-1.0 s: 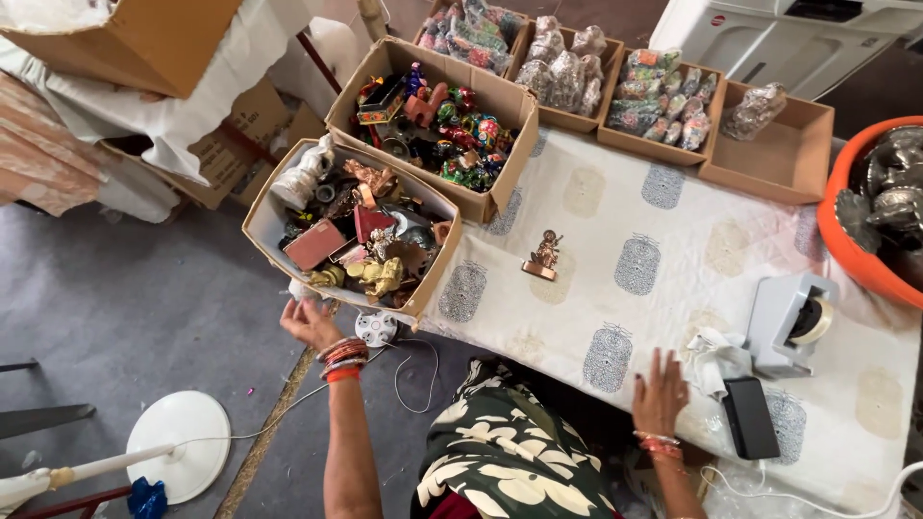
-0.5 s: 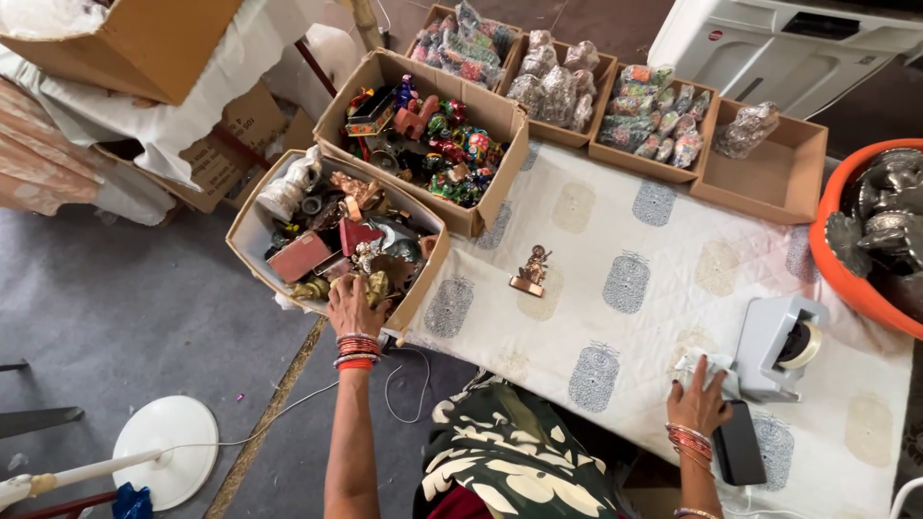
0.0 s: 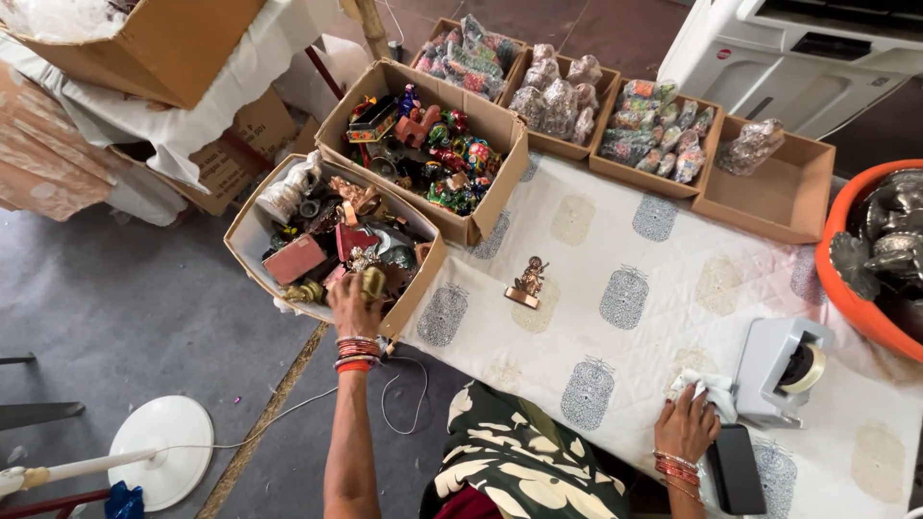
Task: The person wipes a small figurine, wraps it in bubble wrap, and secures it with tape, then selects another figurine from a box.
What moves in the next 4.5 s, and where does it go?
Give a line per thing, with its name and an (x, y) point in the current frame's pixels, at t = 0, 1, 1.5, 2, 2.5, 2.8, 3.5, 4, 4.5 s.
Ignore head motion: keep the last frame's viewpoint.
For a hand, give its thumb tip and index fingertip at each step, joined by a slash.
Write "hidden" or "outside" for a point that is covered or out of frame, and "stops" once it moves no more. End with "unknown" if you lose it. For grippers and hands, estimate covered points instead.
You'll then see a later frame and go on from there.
gold figurine: (372, 283) (420, 254) stops
dark red ornament: (353, 239) (353, 239) (363, 236) (371, 212) (399, 241) (399, 241) hidden hidden hidden
left hand: (381, 300)/(367, 271) (320, 278)/(318, 263) (365, 251)/(343, 241) (350, 210)/(346, 209) (372, 266)/(368, 252) (384, 252)/(380, 246) (358, 271)/(350, 247) (310, 236)/(313, 232) (314, 228)/(309, 227)

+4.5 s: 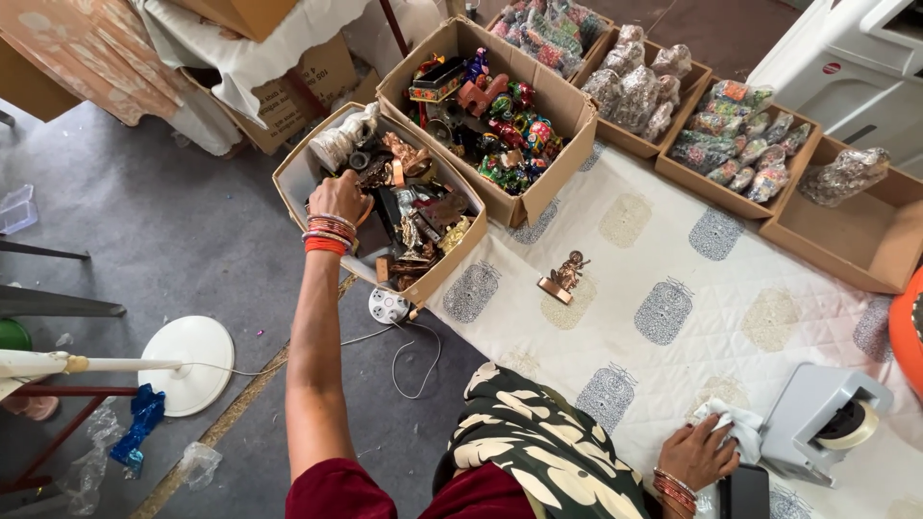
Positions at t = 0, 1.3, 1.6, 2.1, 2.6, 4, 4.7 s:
gold figurine: (454, 234) (454, 234) (454, 234) (454, 234) hidden (452, 231) (602, 330)
silvery ornate figurine: hidden (386, 218) (386, 210) (398, 233) stops
left hand: (354, 187)/(349, 185) (385, 218)/(374, 212) (372, 211)/(375, 197) (444, 235)/(456, 221) (451, 234)/(470, 220) (424, 223)/(435, 211) (596, 345)/(611, 335)

